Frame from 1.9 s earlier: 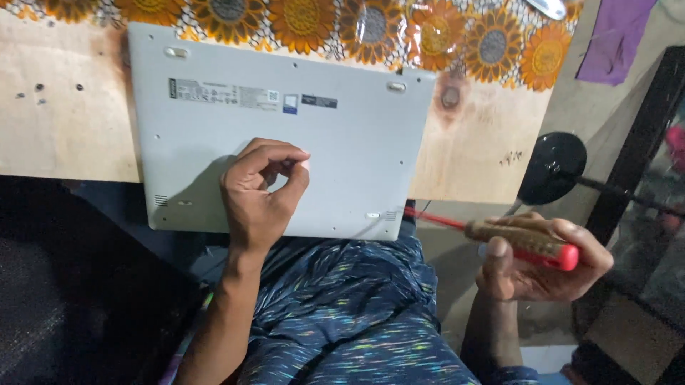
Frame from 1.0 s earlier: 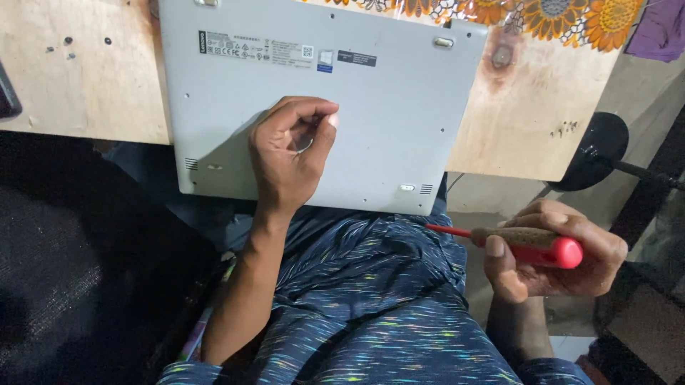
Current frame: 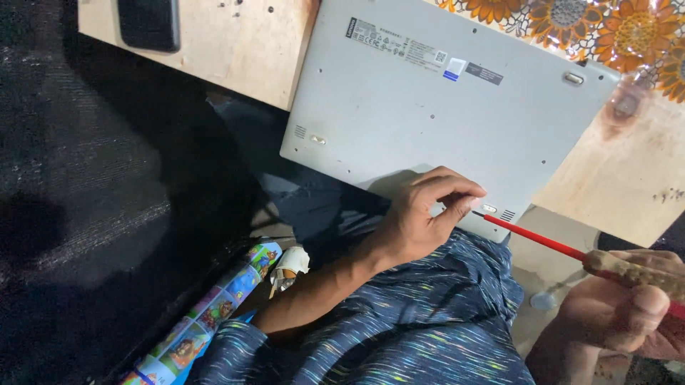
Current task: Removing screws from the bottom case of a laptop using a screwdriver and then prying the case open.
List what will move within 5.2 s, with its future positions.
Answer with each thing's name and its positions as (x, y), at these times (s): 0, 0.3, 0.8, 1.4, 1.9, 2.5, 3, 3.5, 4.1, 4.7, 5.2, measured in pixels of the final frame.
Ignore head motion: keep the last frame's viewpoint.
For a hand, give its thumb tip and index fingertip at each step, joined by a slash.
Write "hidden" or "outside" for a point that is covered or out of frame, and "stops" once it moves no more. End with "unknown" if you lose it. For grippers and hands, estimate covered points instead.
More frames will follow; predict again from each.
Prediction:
red screwdriver with tan grip: (594, 263) (604, 270) (595, 266) outside (643, 151) (638, 149) (628, 144) (626, 147) (627, 146) (660, 179) (540, 298)
left hand: (474, 200)/(483, 192) (482, 215)/(487, 205) (426, 191)/(431, 186) (279, 105)/(281, 94) (221, 33)/(220, 15) (231, 61)/(231, 43) outside outside outside (362, 119)/(364, 107) (409, 189)/(412, 178)
right hand: (661, 295)/(615, 282) (672, 301)/(618, 291) (650, 291)/outside (660, 185)/outside (654, 174)/outside (649, 170)/(674, 175) (640, 149)/(670, 172) (635, 149)/(669, 169) (639, 156)/(662, 171) (647, 214)/outside (635, 336)/(592, 295)

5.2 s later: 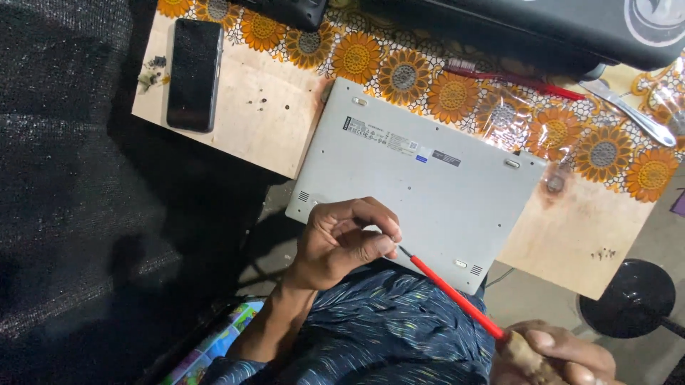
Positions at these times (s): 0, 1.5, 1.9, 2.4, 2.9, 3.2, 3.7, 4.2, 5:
red screwdriver with tan grip: (503, 338) (506, 316) (493, 284) (497, 285) (502, 298) (500, 300) (497, 291) (513, 285) (625, 225)
tiny metal screw: (398, 245) (391, 249) (399, 260) (397, 252) (395, 253) (395, 252) (403, 244) (418, 238) (551, 163)
left hand: (390, 243)/(392, 235) (387, 255)/(393, 241) (397, 266)/(404, 250) (396, 257)/(403, 247) (391, 255)/(398, 250) (392, 254)/(397, 249) (401, 252)/(408, 238) (424, 249)/(430, 209) (531, 171)/(539, 149)
right hand: (577, 367)/(542, 334) (529, 347)/(566, 325) (515, 303)/(518, 271) (519, 307)/(528, 275) (525, 323)/(550, 297) (522, 326)/(551, 302) (519, 322)/(544, 296) (533, 314)/(558, 284) (644, 245)/(681, 242)

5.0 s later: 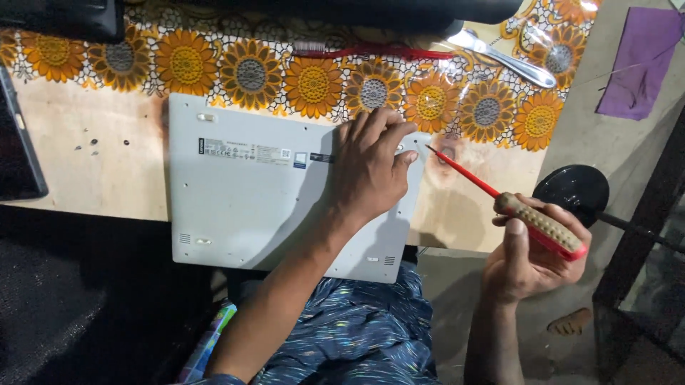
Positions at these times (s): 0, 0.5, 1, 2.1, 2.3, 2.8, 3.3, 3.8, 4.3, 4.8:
red screwdriver with tan grip: (503, 201) (493, 197) (485, 193) (444, 158) (439, 158) (437, 157) (433, 172) (431, 175) (424, 172) (419, 185)
right hand: (520, 221)/(552, 211) (507, 216)/(544, 206) (495, 209)/(533, 200) (449, 161)/(467, 128) (444, 164)/(459, 129) (449, 160)/(463, 127) (426, 189)/(473, 190) (448, 189)/(487, 193) (460, 197)/(486, 198) (440, 204)/(475, 214)

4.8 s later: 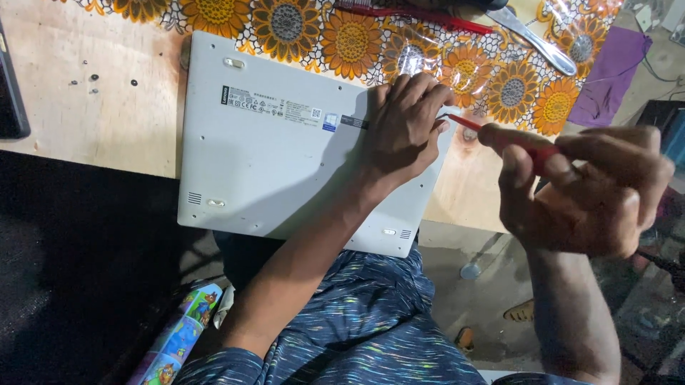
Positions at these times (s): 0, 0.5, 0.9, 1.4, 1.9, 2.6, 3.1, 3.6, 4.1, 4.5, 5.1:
silver laptop: (314, 150) (312, 152) (312, 152) (312, 152) (316, 160) (280, 234) (305, 294) (285, 340) (355, 327) (359, 312) (355, 310)
red screwdriver with tan grip: (495, 136) (492, 129) (487, 125) (495, 145) (495, 216) (428, 323) (395, 316) (369, 310) (438, 316) (440, 310) (459, 339)
left hand: (440, 126)/(447, 109) (436, 125)/(443, 115) (437, 134)/(439, 108) (425, 150)/(418, 107) (436, 159)/(436, 115) (421, 234)/(424, 218) (314, 333)/(316, 297) outside/(256, 344) (361, 359)/(340, 350) (366, 355)/(333, 351) (360, 354)/(323, 354)
right hand: (518, 153)/(553, 164) (499, 132)/(558, 151) (494, 110)/(547, 134) (528, 170)/(546, 171) (493, 288)/(515, 295) (422, 366)/(425, 348) unknown

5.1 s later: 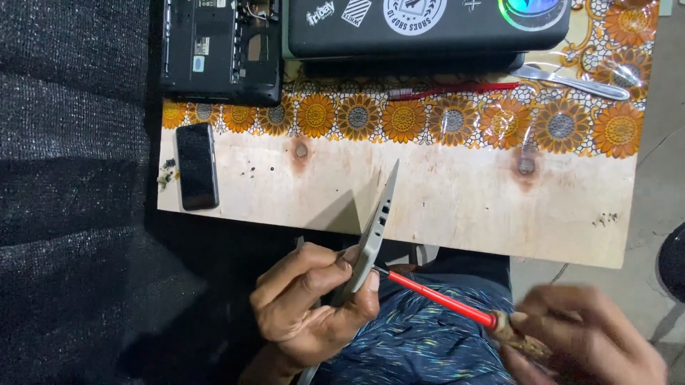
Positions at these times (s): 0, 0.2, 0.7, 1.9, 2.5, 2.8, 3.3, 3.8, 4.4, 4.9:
left hand: (374, 274)/(352, 272) (378, 273)/(356, 272) (370, 271)/(350, 271) (376, 279)/(348, 252) (372, 277)/(342, 265) (369, 277)/(347, 247) (375, 282)/(348, 251) (372, 279)/(346, 265) (364, 273)/(343, 273) (361, 267)/(340, 277)
right hand: (494, 342)/(510, 317) (520, 326)/(535, 311) (491, 341)/(498, 311) (512, 344)/(514, 314) (523, 310)/(516, 300) (502, 355)/(512, 327) (516, 325)/(506, 309) (490, 351)/(496, 324) (493, 353)/(498, 320) (485, 348)/(482, 306)

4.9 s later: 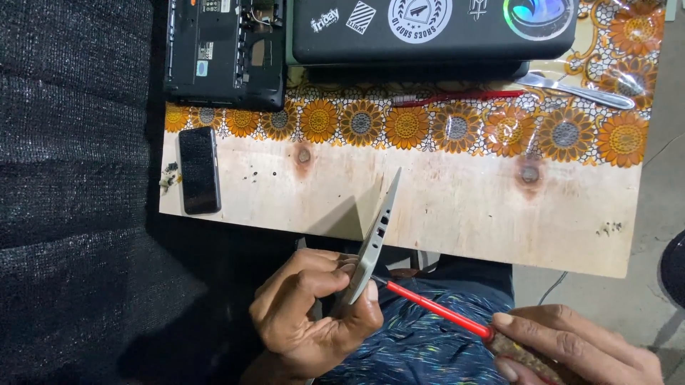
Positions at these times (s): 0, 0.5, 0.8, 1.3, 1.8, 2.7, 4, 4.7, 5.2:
red screwdriver with tan grip: (490, 336) (490, 335) (495, 332) (490, 343) (495, 336) (510, 356) (488, 333) (492, 313) (492, 327)
left hand: (369, 275)/(347, 285) (369, 277)/(345, 283) (370, 279)/(349, 287) (373, 274)/(351, 285) (372, 273)/(349, 289) (369, 280)/(346, 290) (364, 269)/(341, 291) (364, 268)/(342, 283) (357, 267)/(335, 287)
right hand: (492, 357)/(489, 315) (494, 353)/(487, 322) (517, 346)/(486, 316) (500, 344)/(494, 340) (516, 373)/(496, 325) (518, 384)/(522, 364) (487, 353)/(504, 338) (516, 324)/(501, 306) (502, 344)/(521, 331)

